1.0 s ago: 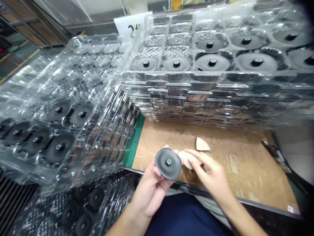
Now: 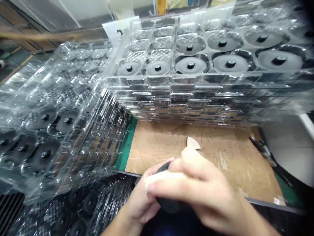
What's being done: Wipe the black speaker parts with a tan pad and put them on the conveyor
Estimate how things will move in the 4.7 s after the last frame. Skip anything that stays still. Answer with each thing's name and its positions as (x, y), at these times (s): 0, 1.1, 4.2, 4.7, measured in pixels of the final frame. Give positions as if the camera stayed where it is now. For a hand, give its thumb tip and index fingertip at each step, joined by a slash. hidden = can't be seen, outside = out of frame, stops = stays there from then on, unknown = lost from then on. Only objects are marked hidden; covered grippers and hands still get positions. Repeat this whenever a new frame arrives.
black round speaker part: (169, 187) (156, 174) hidden hidden
tan wedge-shaped pad: (162, 179) (169, 150) stops
left hand: (167, 179)/(179, 161) (149, 182)/(151, 151) (161, 133)/(162, 130) (161, 131)/(162, 129)
right hand: (173, 189)/(153, 185) (181, 164)/(176, 156) unknown

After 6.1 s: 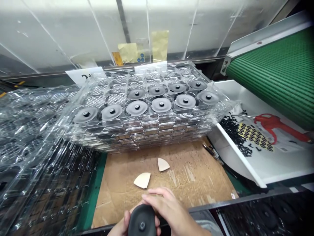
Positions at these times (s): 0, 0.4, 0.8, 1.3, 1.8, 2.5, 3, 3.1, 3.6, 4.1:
black round speaker part: (142, 224) (132, 234) (110, 209) (115, 203) (115, 219) (130, 204) (132, 192) (129, 192) (118, 201) (114, 202)
tan wedge-shaped pad: (143, 180) (143, 180) (143, 181) (121, 193) outside (148, 210) (161, 189) (156, 201) (131, 213) (125, 222)
right hand: (149, 224)/(141, 199) outside/(129, 208) (142, 184)/(143, 175) (117, 203)/(109, 191) outside (148, 217)/(137, 210) (157, 190)/(154, 182) (154, 200)/(151, 194) (123, 227)/(120, 209) (129, 219)/(117, 211)

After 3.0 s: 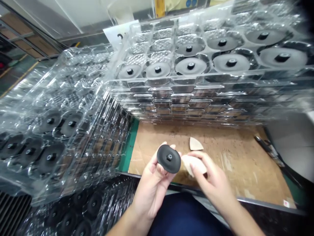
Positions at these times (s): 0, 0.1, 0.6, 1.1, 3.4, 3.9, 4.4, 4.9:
black round speaker part: (169, 159) (165, 157) (154, 161) (151, 161) (166, 185) (155, 183) (152, 169) (152, 162)
tan wedge-shaped pad: (193, 165) (184, 173) (166, 175) (161, 180) (179, 163) (157, 164) (132, 175) (176, 154)
left hand: (164, 162)/(165, 145) (159, 162)/(163, 145) (155, 168)/(150, 147) (152, 170)/(148, 146) (163, 186)/(176, 167) (149, 188)/(168, 164) (144, 171)/(155, 156) (146, 165)/(152, 149)
right hand: (191, 164)/(187, 156) (185, 171)/(180, 165) (164, 184)/(159, 168) (171, 180)/(160, 169) (185, 179)/(174, 167) (162, 174)/(146, 175) (151, 168)/(139, 167) (175, 158)/(170, 150)

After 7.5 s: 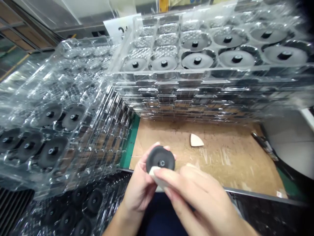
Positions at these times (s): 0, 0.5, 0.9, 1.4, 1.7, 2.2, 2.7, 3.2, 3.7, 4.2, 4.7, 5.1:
black round speaker part: (161, 163) (169, 172) (166, 178) (162, 153) (168, 146) (165, 159) (168, 169) (171, 181) (168, 161) (176, 162) (179, 154) (188, 167)
tan wedge-shaped pad: (159, 178) (183, 166) (148, 195) (178, 151) (166, 150) (179, 161) (151, 181) (195, 173) (177, 170) (212, 165) (176, 151) (190, 156)
left hand: (162, 175)/(161, 147) (163, 185)/(168, 153) (168, 184)/(175, 167) (153, 155)/(162, 142) (168, 150)/(167, 136) (166, 170)/(165, 143) unknown
right hand: (171, 190)/(155, 174) (191, 181)/(177, 162) (170, 196)/(148, 187) (180, 151)/(175, 146) (176, 154)/(165, 143) (185, 168)/(172, 155) (171, 186)/(152, 178) (192, 172)/(185, 164) (188, 173)/(179, 157) (208, 168)/(201, 154) (191, 170)/(177, 155) (206, 158)/(189, 155)

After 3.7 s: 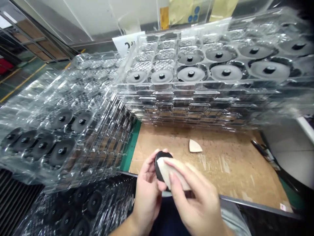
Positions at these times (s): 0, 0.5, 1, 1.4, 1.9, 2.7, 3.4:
black round speaker part: (164, 165) (171, 166) (174, 159) (182, 172) (164, 176) (176, 184) (191, 227)
tan wedge-shaped pad: (171, 173) (205, 171) (169, 156) (184, 161) (176, 162) (172, 155) (172, 155)
left hand: (170, 180)/(158, 153) (176, 178)/(162, 150) (175, 173)/(172, 150) (176, 175)/(178, 153) (148, 179)/(165, 159) (189, 210)/(157, 161) outside/(179, 167)
right hand: (181, 177)/(173, 161) (201, 173)/(196, 160) (183, 174)/(171, 159) (199, 164)/(183, 160) (176, 166)/(170, 158) (200, 172)/(199, 162) outside/(199, 227)

